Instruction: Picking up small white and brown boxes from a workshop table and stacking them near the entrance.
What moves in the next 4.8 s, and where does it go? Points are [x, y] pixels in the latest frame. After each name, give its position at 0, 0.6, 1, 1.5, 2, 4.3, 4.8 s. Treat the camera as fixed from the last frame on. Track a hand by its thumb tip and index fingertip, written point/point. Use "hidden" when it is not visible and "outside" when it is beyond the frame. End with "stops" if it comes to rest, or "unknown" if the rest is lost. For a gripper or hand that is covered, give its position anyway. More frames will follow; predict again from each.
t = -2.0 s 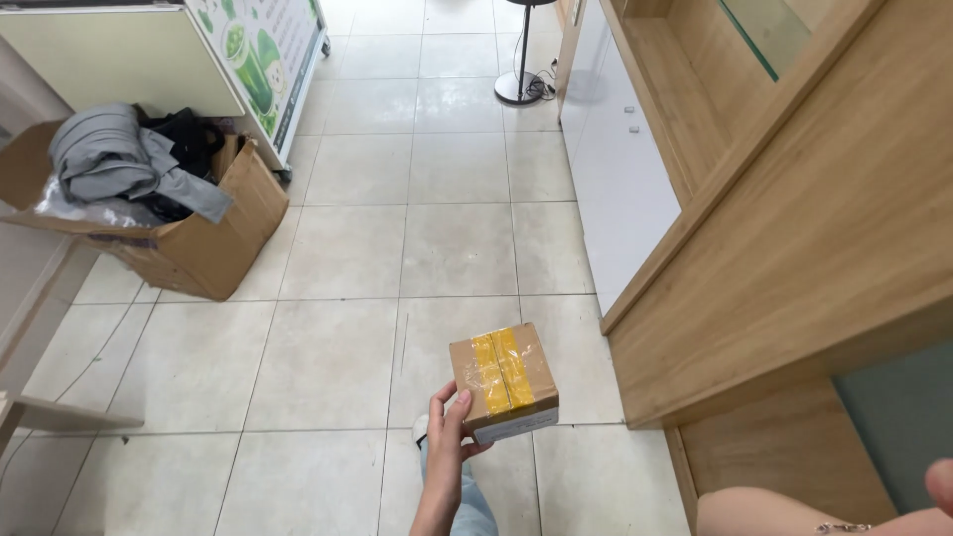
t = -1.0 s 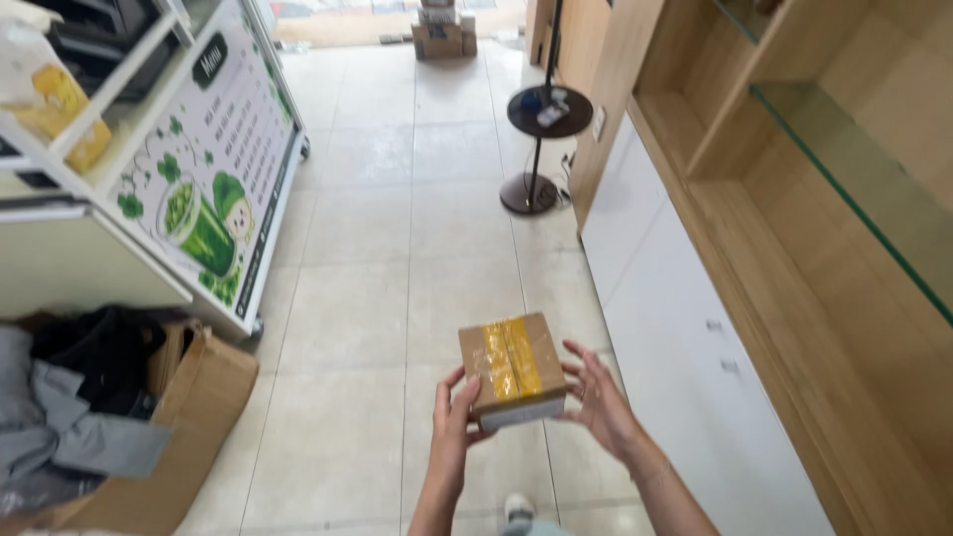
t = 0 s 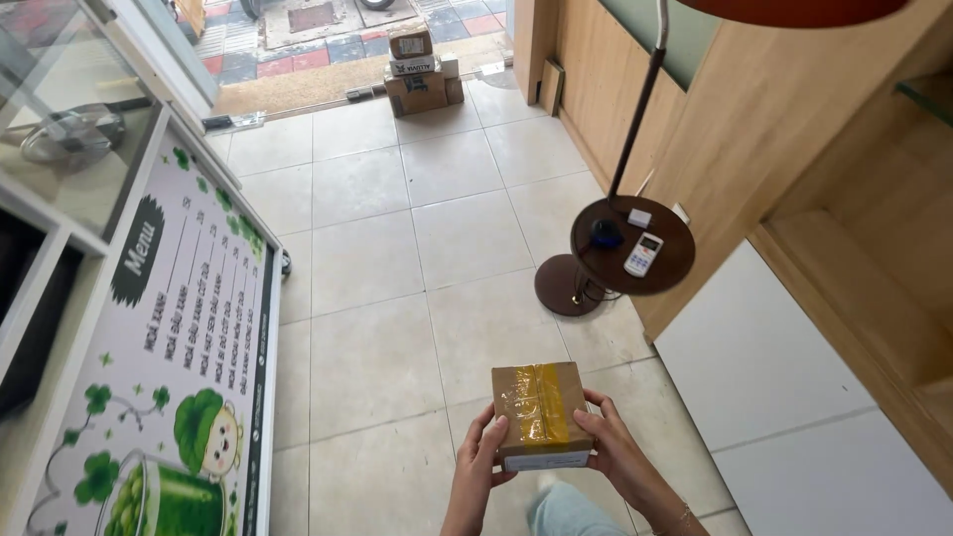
small brown cardboard box with yellow tape: [541, 412] [492, 167] [460, 96] [443, 25] outside [438, 37] [439, 39]
left hand: [498, 417]/[496, 405] [465, 171]/[461, 186] [439, 97]/[437, 118] [429, 36]/[428, 56] outside/[443, 12] unknown
right hand: [580, 407]/[576, 394] [519, 157]/[517, 170] [481, 84]/[487, 100] [445, 30]/[466, 8] outside [451, 57]/[444, 42] [453, 59]/[445, 43]

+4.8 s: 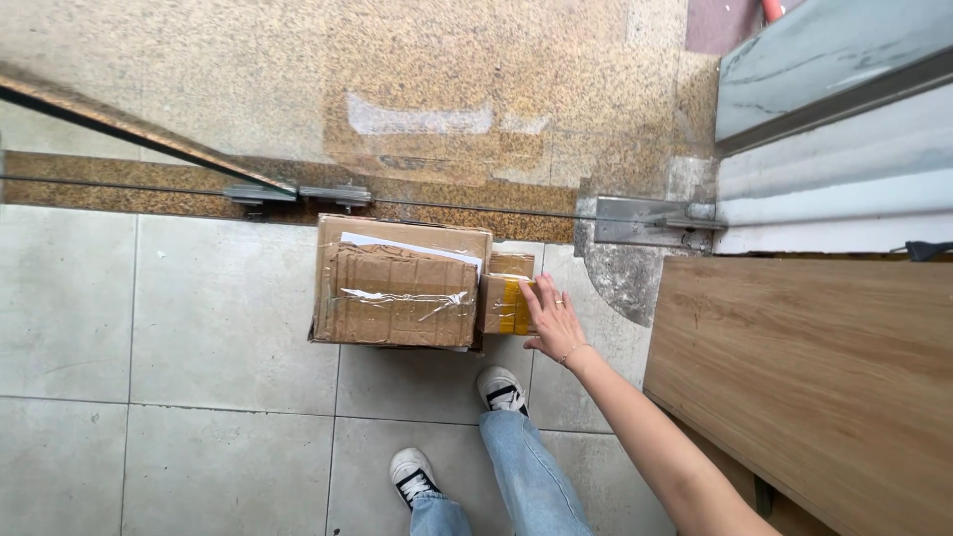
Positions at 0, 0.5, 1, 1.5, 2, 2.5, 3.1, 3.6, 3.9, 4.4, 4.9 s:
small brown cardboard box with yellow tape: [508, 304] [518, 333] hidden hidden hidden hidden hidden hidden hidden hidden hidden
right hand: [526, 349]/[524, 280] [493, 475]/[487, 449] outside outside outside outside outside outside outside outside outside

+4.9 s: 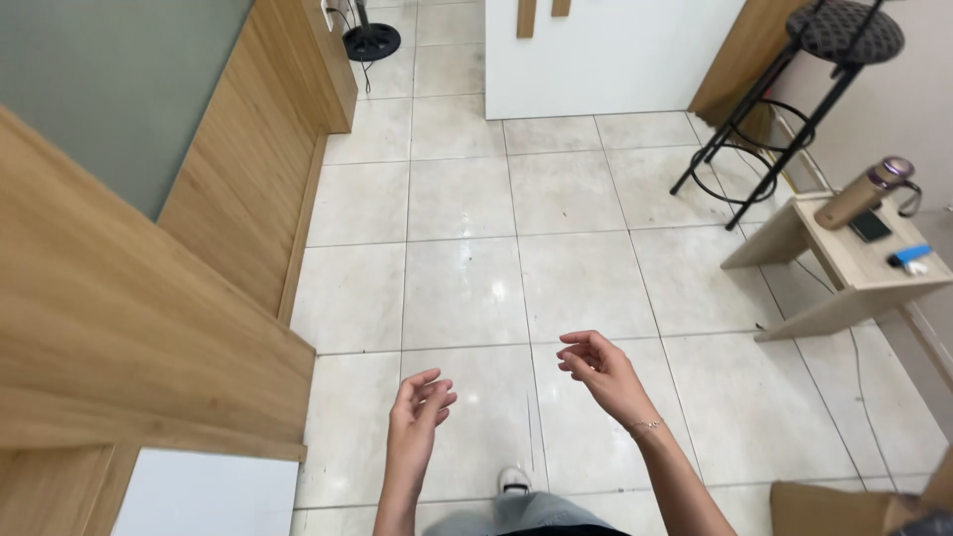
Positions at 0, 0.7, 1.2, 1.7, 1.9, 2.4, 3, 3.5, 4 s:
left hand: [442, 384]/[440, 374] [381, 134]/[385, 137] [385, 38]/[389, 41] outside outside outside outside outside outside
right hand: [568, 354]/[562, 342] [478, 123]/[478, 125] [461, 37]/[460, 37] outside outside outside outside outside outside

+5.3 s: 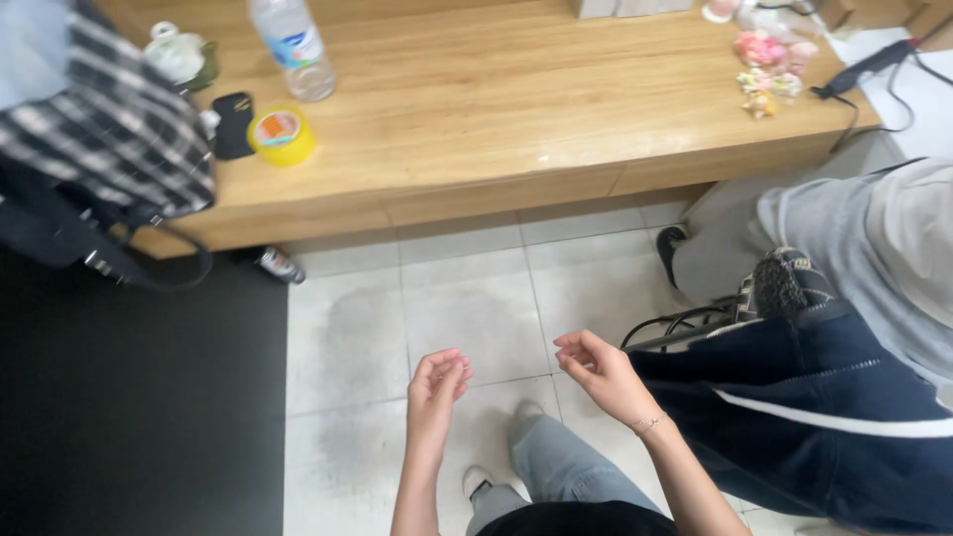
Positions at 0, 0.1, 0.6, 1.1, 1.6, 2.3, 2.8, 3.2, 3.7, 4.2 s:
small white cube box: hidden hidden outside outside outside outside outside outside [586, 45] [477, 133]
left hand: [459, 363]/[460, 354] [473, 342]/[475, 335] [537, 200]/[536, 197] [583, 95]/[573, 80] outside outside outside outside [624, 56]/[538, 23] [548, 138]/[426, 167]
right hand: [562, 357]/[558, 345] [570, 341]/[567, 329] [602, 188]/[600, 182] [635, 111]/[635, 110] [654, 51]/[652, 54] [688, 35]/[683, 35] [700, 25]/[694, 26] outside [601, 53]/[577, 70] [482, 123]/[451, 140]

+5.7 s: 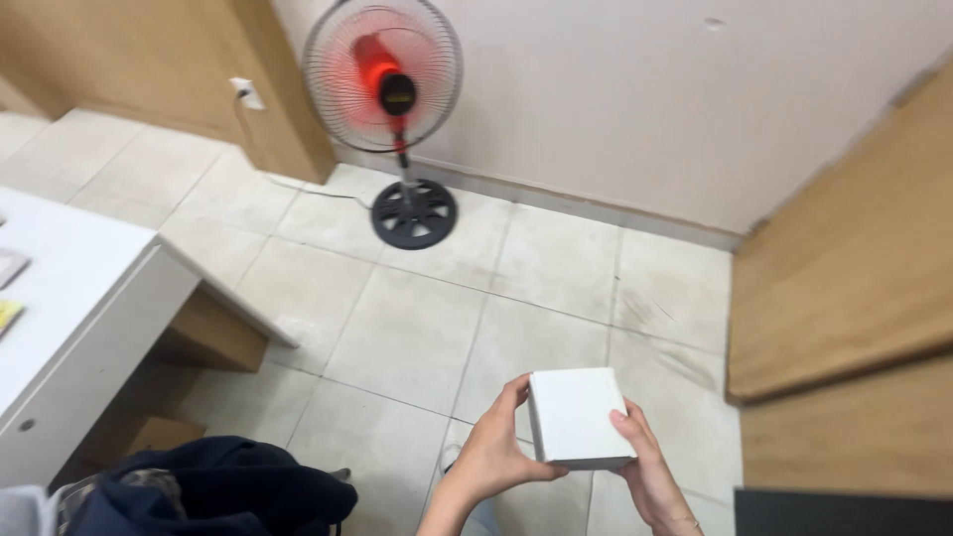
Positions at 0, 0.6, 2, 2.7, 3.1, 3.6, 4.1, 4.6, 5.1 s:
small white cube box: [578, 418] [416, 221] [110, 60] outside outside outside outside outside outside
left hand: [565, 474]/[530, 377] [406, 240]/[365, 208] [107, 57]/[62, 64] outside outside outside outside outside outside
right hand: [622, 411]/[610, 399] [443, 203]/[444, 219] [126, 42]/[139, 67] outside/[2, 21] outside outside outside outside outside

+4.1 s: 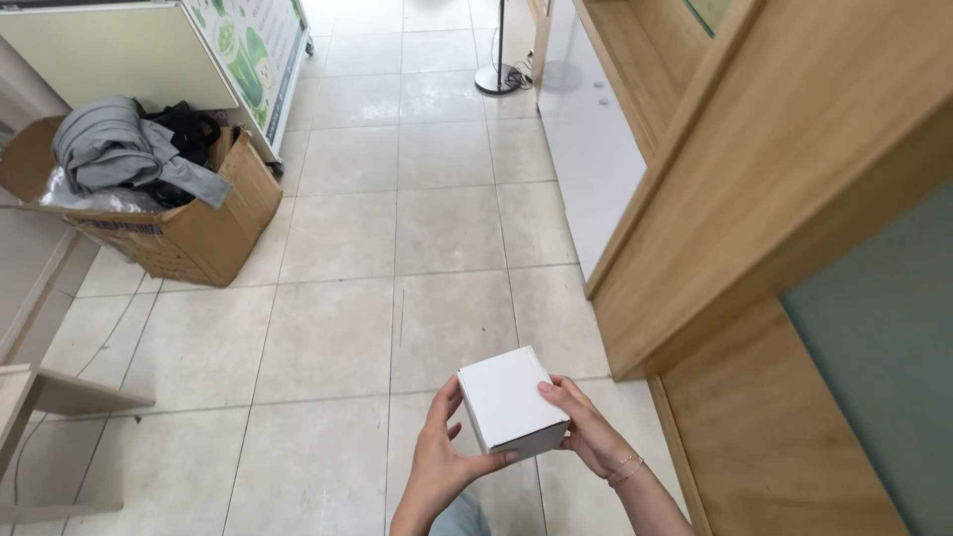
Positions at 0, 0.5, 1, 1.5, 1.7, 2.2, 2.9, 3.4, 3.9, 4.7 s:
small white cube box: [512, 402] [424, 173] [416, 69] outside outside outside outside outside outside outside
left hand: [515, 457]/[458, 372] [411, 190]/[387, 148] [407, 67]/[387, 42] outside outside outside outside outside outside outside
right hand: [548, 383]/[536, 383] [450, 161]/[453, 180] [438, 66]/[442, 87] outside/[430, 10] outside outside outside outside outside outside

